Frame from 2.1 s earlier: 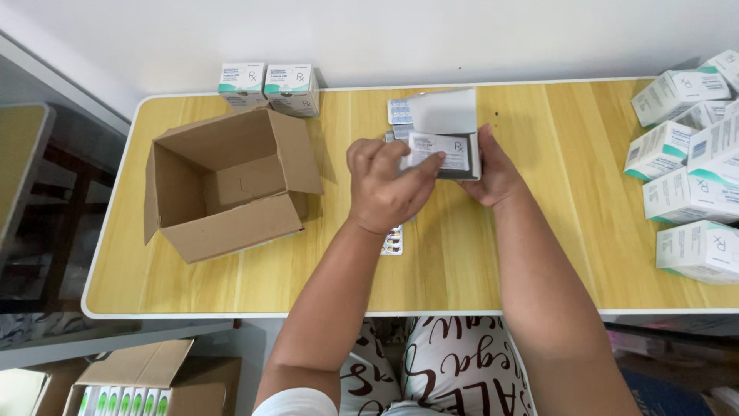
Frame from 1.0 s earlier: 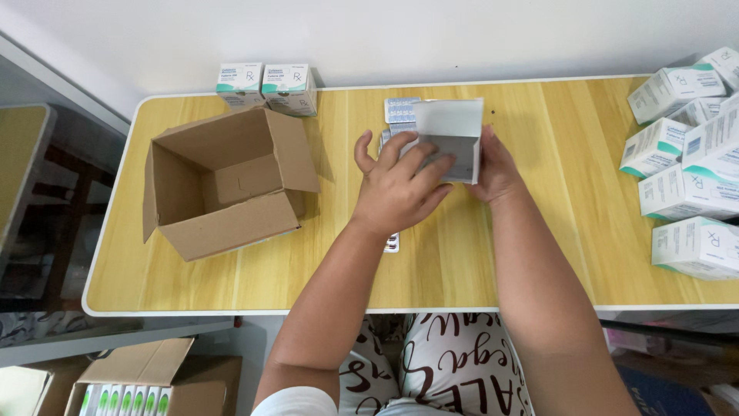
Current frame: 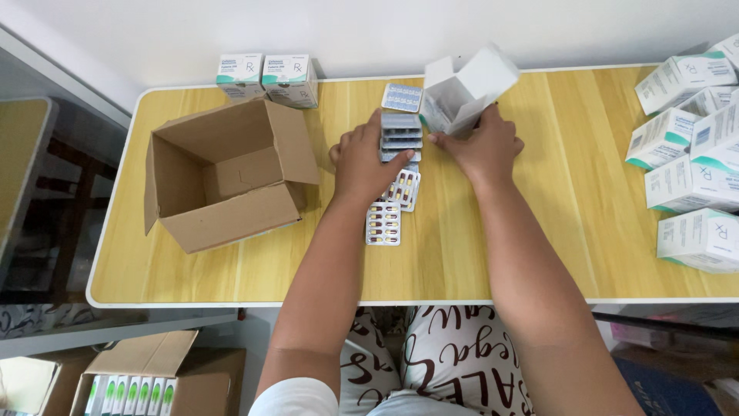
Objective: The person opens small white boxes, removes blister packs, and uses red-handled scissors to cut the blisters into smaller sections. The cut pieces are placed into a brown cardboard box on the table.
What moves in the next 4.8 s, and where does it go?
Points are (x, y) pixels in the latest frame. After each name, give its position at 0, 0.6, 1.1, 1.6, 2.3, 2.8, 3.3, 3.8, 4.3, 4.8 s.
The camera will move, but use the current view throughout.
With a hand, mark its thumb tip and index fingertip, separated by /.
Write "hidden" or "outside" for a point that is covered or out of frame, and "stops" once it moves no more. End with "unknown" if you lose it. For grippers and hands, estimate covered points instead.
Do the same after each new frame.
brown cardboard box: (229, 173) (229, 173) (229, 173) (233, 183) (321, 231) (295, 238) stops
red-handled scissors: hidden (491, 154) (489, 159) (519, 187) (437, 190) (412, 184) (356, 281) (337, 270) stops
blister pack of capsules: (403, 188) (390, 183) (383, 143) (239, 192) (340, 220) (313, 183) (281, 191) (288, 216) (288, 216) (298, 227)
left hand: (405, 155)/(377, 112) (400, 184)/(372, 161) (401, 144)/(391, 133) (247, 188)/(231, 182) (349, 220)/(332, 219) (317, 188)/(305, 168) (285, 197)/(264, 151) (290, 219)/(271, 168) (291, 219)/(271, 171) (304, 234)/(279, 179)
right hand: (431, 140)/(472, 117) (486, 174)/(516, 170) (495, 181)/(510, 177) (525, 209)/(537, 207) (431, 192)/(418, 184) (393, 199)/(410, 197) (361, 306)/(365, 302) (342, 295)/(350, 291) (339, 291)/(357, 293) (334, 291)/(353, 295)

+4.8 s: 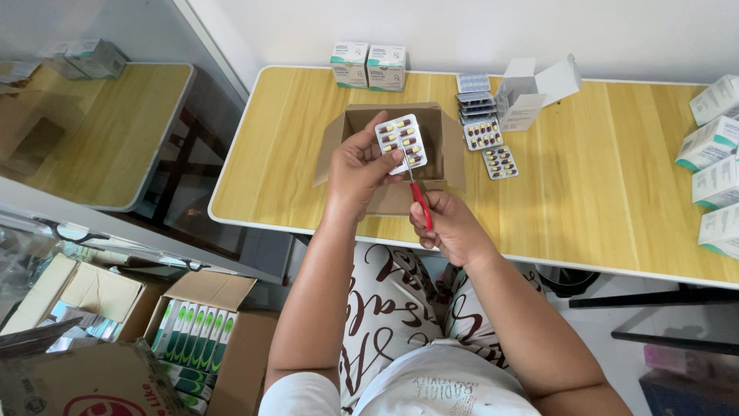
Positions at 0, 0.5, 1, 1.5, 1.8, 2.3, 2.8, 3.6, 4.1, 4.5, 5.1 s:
red-handled scissors: (416, 190) (419, 184) (409, 173) (413, 195) (433, 187) (424, 188) (414, 180) (411, 179) (417, 178) (411, 185) (412, 183)
blister pack of capsules: (401, 143) (406, 154) (398, 142) (372, 127) (386, 135) (383, 137) (391, 143) (388, 144) (383, 144) (389, 148) (392, 150)
left hand: (401, 154)/(385, 114) (405, 164)/(390, 124) (397, 144)/(400, 124) (370, 124)/(380, 113) (379, 129)/(379, 119) (374, 134)/(370, 127) (381, 143)/(375, 140) (378, 142)/(374, 140) (377, 141)/(372, 139) (384, 142)/(372, 140) (387, 145)/(376, 144)
right hand: (415, 205)/(426, 217) (419, 194)/(423, 208) (408, 182)/(420, 200) (426, 206)/(420, 224) (440, 201)/(435, 216) (426, 201)/(431, 211) (418, 191)/(422, 207) (413, 189)/(422, 207) (419, 190)/(428, 209) (414, 194)/(420, 208) (417, 192)/(421, 211)

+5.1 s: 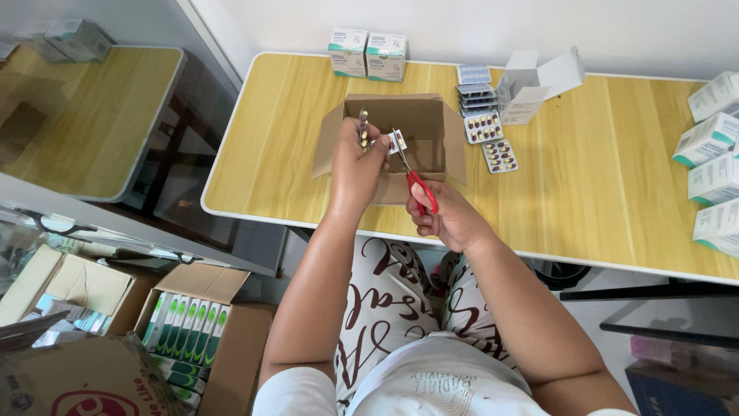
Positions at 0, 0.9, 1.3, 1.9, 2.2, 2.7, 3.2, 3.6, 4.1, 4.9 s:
red-handled scissors: (411, 176) (413, 172) (411, 183) (415, 174) (414, 174) (412, 174) (411, 179) (411, 177) (409, 177) (426, 175)
blister pack of capsules: (391, 142) (390, 142) (387, 140) (395, 141) (392, 140) (386, 141) (390, 141) (392, 144) (389, 144) (377, 135)
left hand: (387, 137)/(375, 136) (392, 137)/(373, 141) (383, 128)/(369, 136) (388, 141)/(365, 138) (384, 139)/(360, 136) (382, 138)/(357, 135) (381, 133)/(351, 136) (383, 140)/(354, 141) (384, 139)/(356, 135) (385, 141)/(386, 123)
right hand: (417, 185)/(420, 204) (413, 187)/(423, 203) (418, 193)/(418, 214) (423, 183)/(424, 205) (417, 186)/(427, 205) (413, 188)/(426, 207) (418, 188)/(417, 211) (417, 185)/(418, 209) (410, 189)/(425, 208) (432, 189)/(431, 207)

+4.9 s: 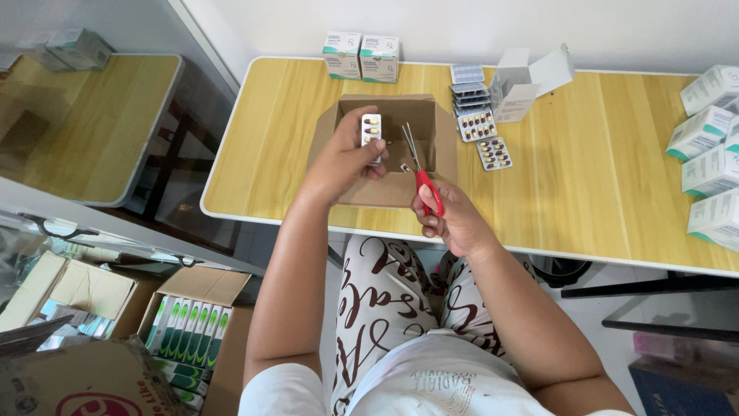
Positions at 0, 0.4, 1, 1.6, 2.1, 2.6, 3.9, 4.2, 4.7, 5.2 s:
blister pack of capsules: (371, 135) (379, 125) (389, 142) (381, 132) (391, 144) (389, 143) (390, 142) (389, 142) (391, 139) (385, 133)
left hand: (379, 141)/(379, 123) (382, 135)/(377, 133) (391, 143)/(390, 147) (377, 130)/(377, 132) (385, 143)/(381, 143) (384, 141)/(380, 141) (381, 147)/(386, 132) (381, 146)/(387, 132) (383, 141)/(376, 128) (378, 134)/(372, 127)
right hand: (426, 188)/(425, 206) (422, 195)/(423, 209) (416, 190)/(422, 205) stops

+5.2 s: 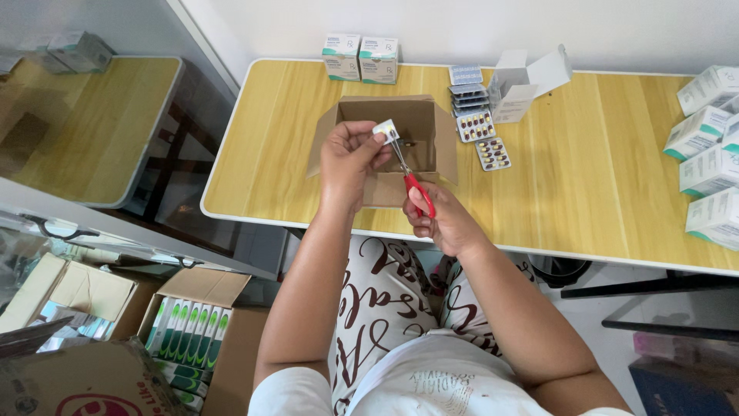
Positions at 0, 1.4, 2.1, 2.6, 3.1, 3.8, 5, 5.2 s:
brown cardboard box: (383, 150) (383, 150) (384, 141) (381, 139) (382, 140) (384, 167) (391, 162) (371, 142)
red-handled scissors: (410, 178) (430, 169) (500, 147) (509, 126) (529, 134) (507, 150) (521, 152) (524, 152)
blister pack of capsules: (492, 154) (492, 154) (497, 163) (466, 147) (482, 153) (479, 175) (487, 169) (488, 168)
left hand: (378, 133)/(373, 126) (382, 126)/(382, 112) (437, 169)/(434, 138) (446, 166)/(425, 116) (392, 194)/(405, 182) (395, 238)/(406, 228) (403, 230)/(412, 218) (397, 205)/(400, 199)
right hand: (414, 188)/(419, 206) (438, 178)/(435, 204) (490, 167)/(520, 152) (474, 155)/(509, 137) (493, 152)/(529, 140) (488, 172)/(516, 162) (496, 169)/(523, 164) (495, 168)/(524, 164)

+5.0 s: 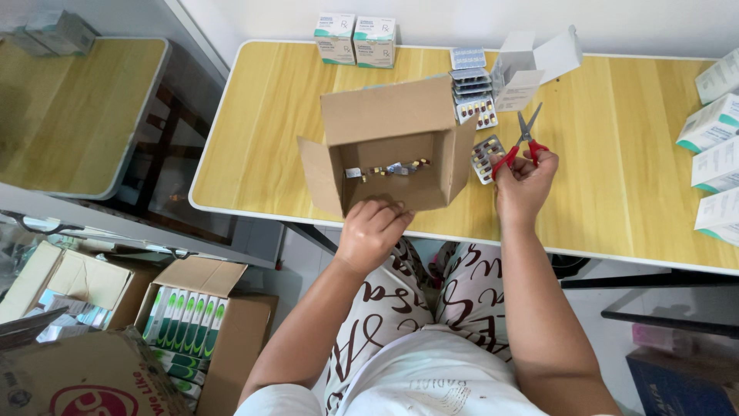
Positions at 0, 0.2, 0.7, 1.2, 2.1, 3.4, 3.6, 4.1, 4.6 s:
brown cardboard box: (387, 153) (366, 132) (401, 142) stops
red-handled scissors: (524, 140) (528, 140) (541, 132) (435, 184) (418, 192) (421, 185) (419, 182) (427, 164) (423, 197)
blister pack of capsules: (488, 158) (489, 157) (493, 141) (391, 124) (397, 136) (411, 151) (407, 152) (417, 143) (391, 129)
left hand: (400, 223)/(410, 211) (394, 198)/(397, 191) (422, 174)/(421, 147) (385, 141)/(362, 105) (392, 149)/(373, 113) (403, 165)/(389, 126) (401, 164)/(386, 126) (406, 153)/(402, 119) (388, 134)/(399, 119)
right hand: (498, 158)/(526, 152) (497, 157)/(527, 152) (502, 150)/(530, 145) (427, 206)/(435, 212) (419, 208)/(423, 215) (424, 197)/(425, 211) (419, 199)/(426, 213) (432, 178)/(429, 202) (443, 216)/(423, 231)

